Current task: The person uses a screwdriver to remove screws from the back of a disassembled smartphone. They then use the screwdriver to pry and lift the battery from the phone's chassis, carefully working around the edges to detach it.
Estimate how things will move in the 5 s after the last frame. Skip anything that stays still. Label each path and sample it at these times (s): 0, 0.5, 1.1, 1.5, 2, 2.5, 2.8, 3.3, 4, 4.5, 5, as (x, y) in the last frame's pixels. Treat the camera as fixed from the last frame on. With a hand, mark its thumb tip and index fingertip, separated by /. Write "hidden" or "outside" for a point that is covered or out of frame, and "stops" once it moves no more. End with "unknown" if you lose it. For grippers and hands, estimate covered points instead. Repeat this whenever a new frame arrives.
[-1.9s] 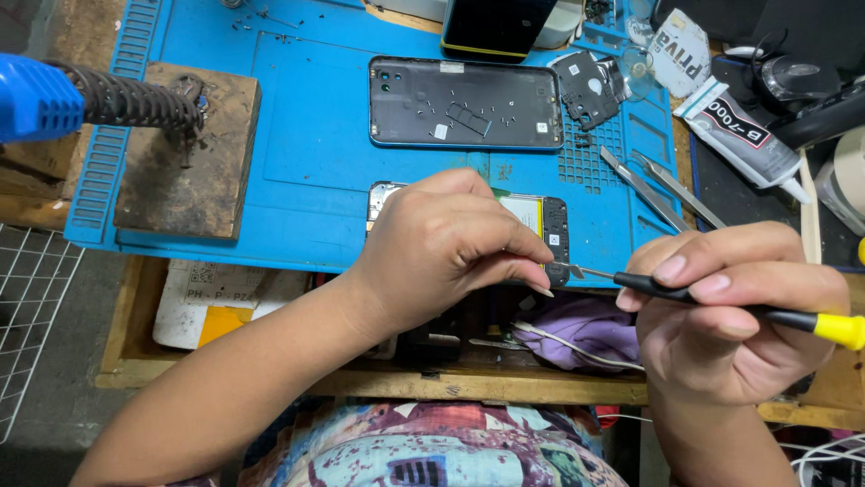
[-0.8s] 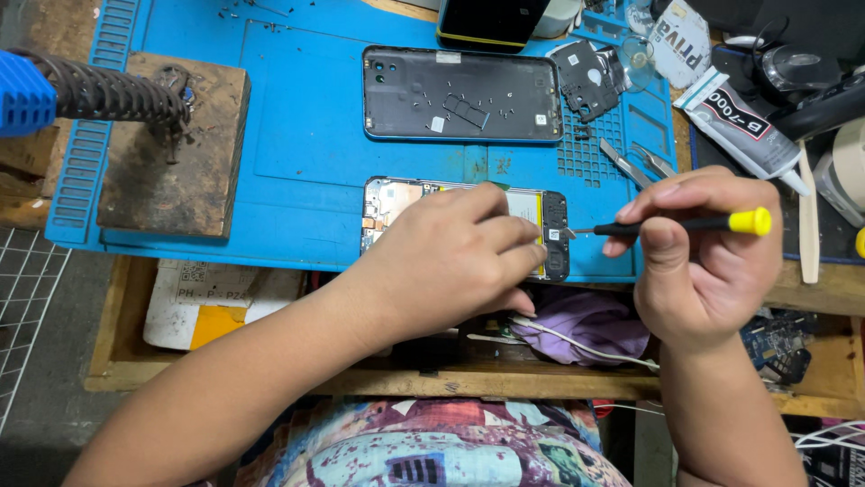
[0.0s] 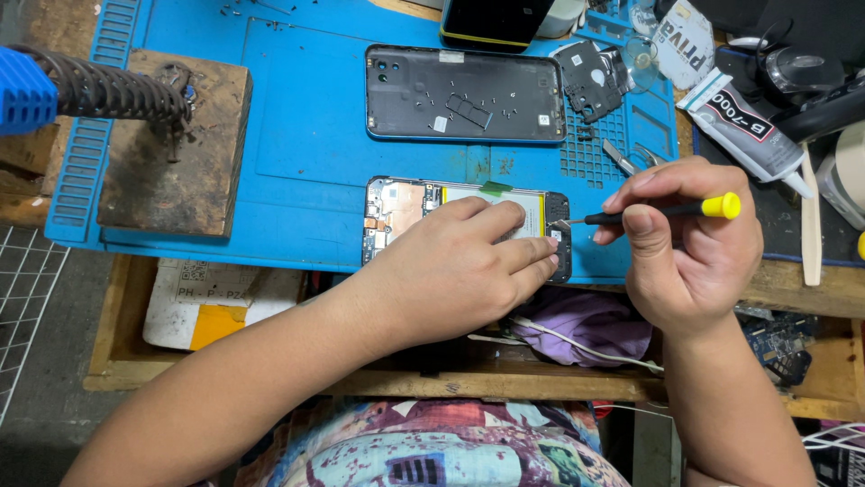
black precision screwdriver with yellow cap: (651, 214) (662, 226) (652, 239) (649, 237) (648, 237) (644, 227) (634, 225) (620, 210) (611, 200) stops
right hand: (637, 211)/(658, 190) (662, 230)/(680, 201) (669, 245)/(679, 229) (664, 243)/(674, 227) (662, 241)/(672, 225) (633, 229)/(650, 200) (611, 224)/(631, 189) (602, 228)/(640, 167) (565, 216)/(640, 149) (600, 231)/(628, 172) (596, 231)/(632, 179)

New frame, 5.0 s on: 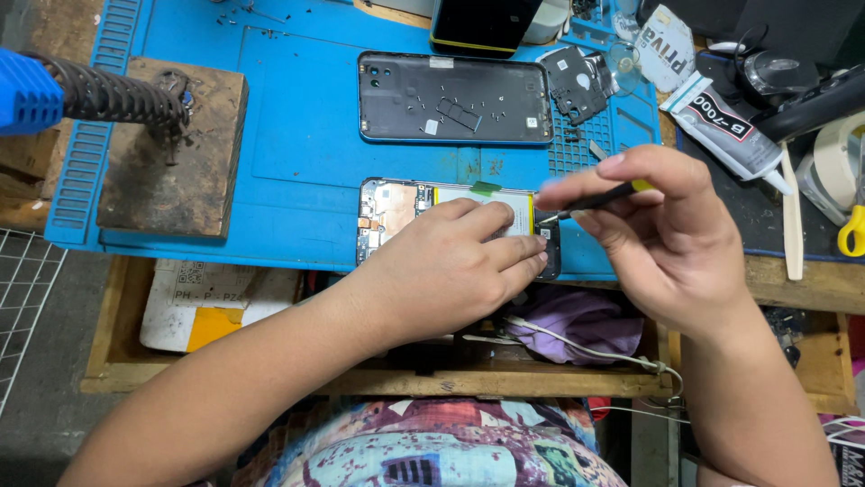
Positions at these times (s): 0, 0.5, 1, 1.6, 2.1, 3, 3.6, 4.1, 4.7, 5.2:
black precision screwdriver with yellow cap: (596, 200) (598, 202) (601, 196) (635, 169) (568, 58) (654, 168) (636, 189) (637, 197) (612, 201) (616, 201)
left hand: (507, 285)/(533, 254) (507, 286)/(530, 261) (504, 288)/(526, 264) (506, 291)/(531, 263) (502, 288)/(530, 261) (496, 273)/(501, 254) (511, 280)/(522, 234) (513, 283)/(510, 237) (513, 281)/(513, 242) (502, 271)/(523, 241)
right hand: (584, 225)/(617, 174) (584, 223)/(612, 173) (582, 215)/(626, 154) (588, 186)/(683, 113) (537, 84)/(604, 2) (641, 165)/(705, 121) (621, 191)/(680, 150) (621, 199)/(677, 156) (596, 201)/(650, 152) (601, 203)/(655, 154)

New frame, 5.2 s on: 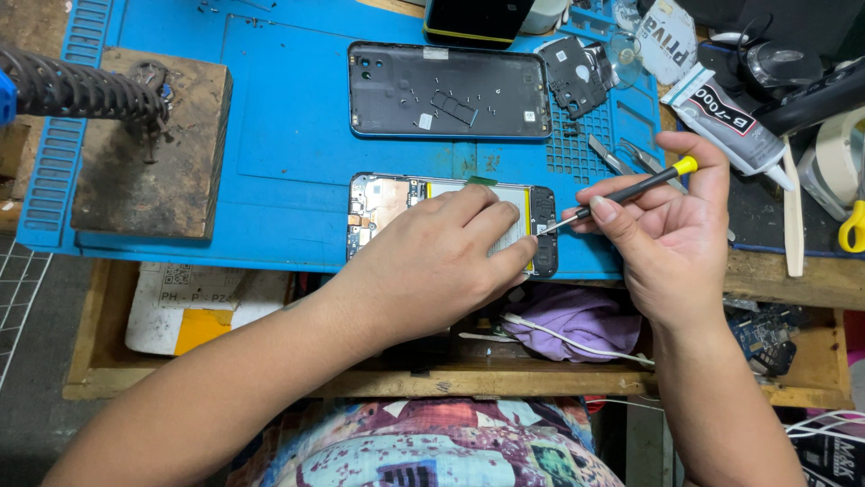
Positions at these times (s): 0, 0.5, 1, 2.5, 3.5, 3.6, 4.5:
black precision screwdriver with yellow cap: (618, 198) (621, 198) (625, 201) (604, 213) (600, 217) (594, 219) (601, 236)
left hand: (501, 272)/(522, 241) (506, 275)/(520, 244) (506, 275)/(521, 244) (509, 279)/(503, 250) (511, 286)/(504, 254) (514, 282)/(505, 254) (517, 291)/(514, 255)
right hand: (603, 200)/(658, 149) (606, 203)/(663, 148) (600, 209)/(674, 152) (559, 231)/(637, 162) (547, 236)/(626, 165) (568, 241)/(617, 173) (586, 249)/(642, 188)

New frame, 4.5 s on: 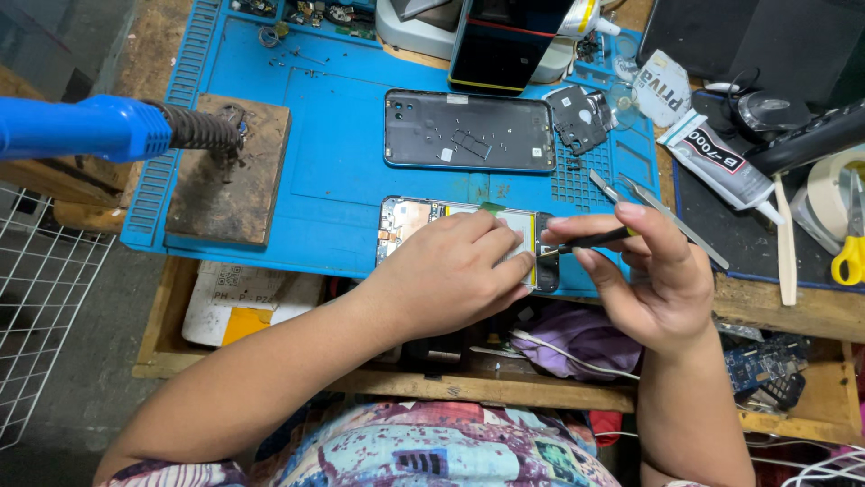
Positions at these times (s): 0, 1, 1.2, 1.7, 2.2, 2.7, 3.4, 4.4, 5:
black precision screwdriver with yellow cap: (589, 242) (631, 119) (587, 94) (642, 106) (609, 227) (670, 258) (643, 279) (648, 269) (627, 260)
left hand: (521, 293)/(518, 261) (523, 301)/(524, 259) (522, 300)/(524, 258) (530, 285)/(524, 249) (519, 261)/(520, 234) (532, 269)/(515, 253) (527, 258)/(512, 246) (536, 261)/(526, 220) (526, 266)/(515, 247)
right hand: (580, 257)/(617, 200) (597, 127)/(653, 104) (562, 100)/(602, 84) (620, 117)/(678, 96) (619, 236)/(653, 214) (657, 266)/(745, 238) (622, 274)/(738, 271) (621, 267)/(742, 263) (607, 266)/(707, 236)

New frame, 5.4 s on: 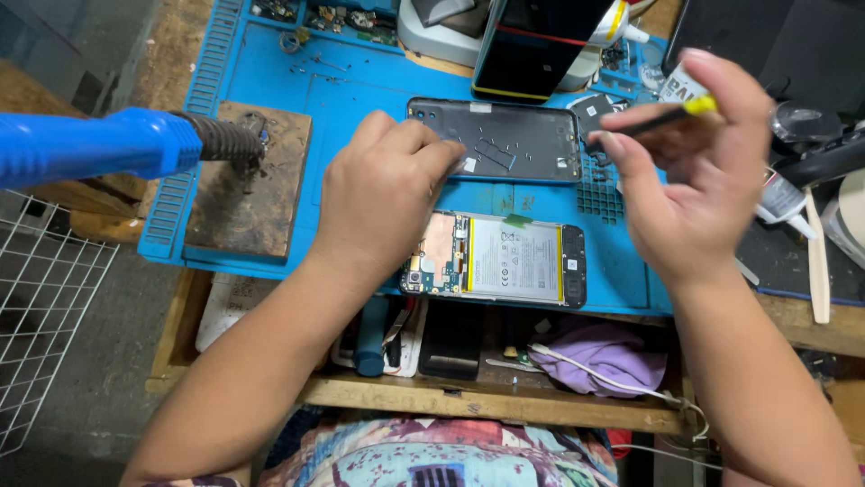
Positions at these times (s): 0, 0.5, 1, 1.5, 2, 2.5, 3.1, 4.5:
black precision screwdriver with yellow cap: (642, 126) (609, 123) (657, 230) (654, 255) (653, 257) (674, 256) (671, 224) (664, 209)
left hand: (443, 167)/(459, 154) (448, 161)/(458, 135) (541, 264)/(537, 227) (542, 253)/(530, 243) (543, 253)/(526, 245) (532, 253)/(538, 240) (520, 253)/(529, 242) (516, 253)/(521, 244)
right hand: (619, 147)/(690, 94) (595, 130)/(656, 77) (640, 237)/(748, 198) (636, 260)/(741, 236) (635, 263)/(741, 243) (650, 259)/(765, 242) (649, 223)/(745, 187) (670, 208)/(718, 167)

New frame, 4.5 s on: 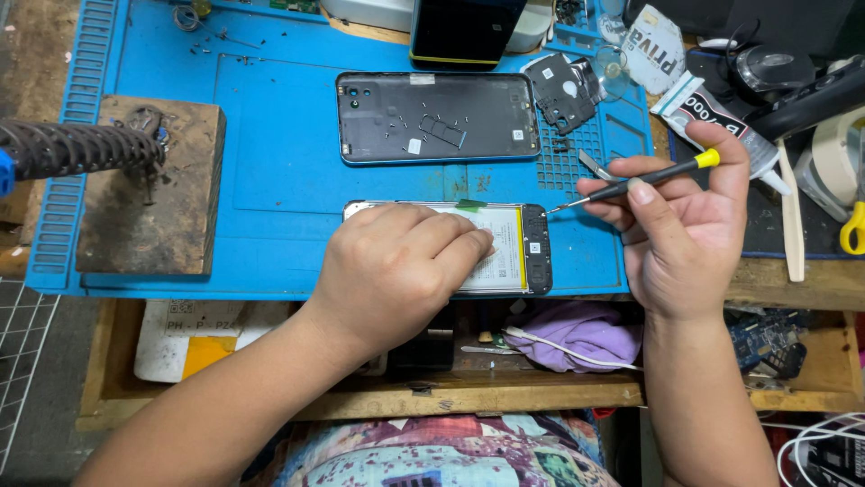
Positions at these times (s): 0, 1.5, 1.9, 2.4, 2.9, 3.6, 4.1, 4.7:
black precision screwdriver with yellow cap: (634, 184) (606, 199) (606, 194) (599, 195) (601, 196) (594, 201) (635, 257) (613, 276)
left hand: (469, 256)/(474, 244) (472, 264)/(473, 251) (473, 262)/(477, 248) (474, 263)/(478, 249) (474, 263)/(476, 250) (479, 261)/(477, 249) (497, 271)/(473, 254) (495, 272)/(477, 259)
right hand: (640, 184)/(691, 133) (604, 210)/(635, 145) (557, 212)/(631, 138) (549, 218)/(629, 142) (550, 208)/(629, 146) (568, 220)/(620, 166) (581, 268)/(718, 245) (564, 275)/(692, 265)

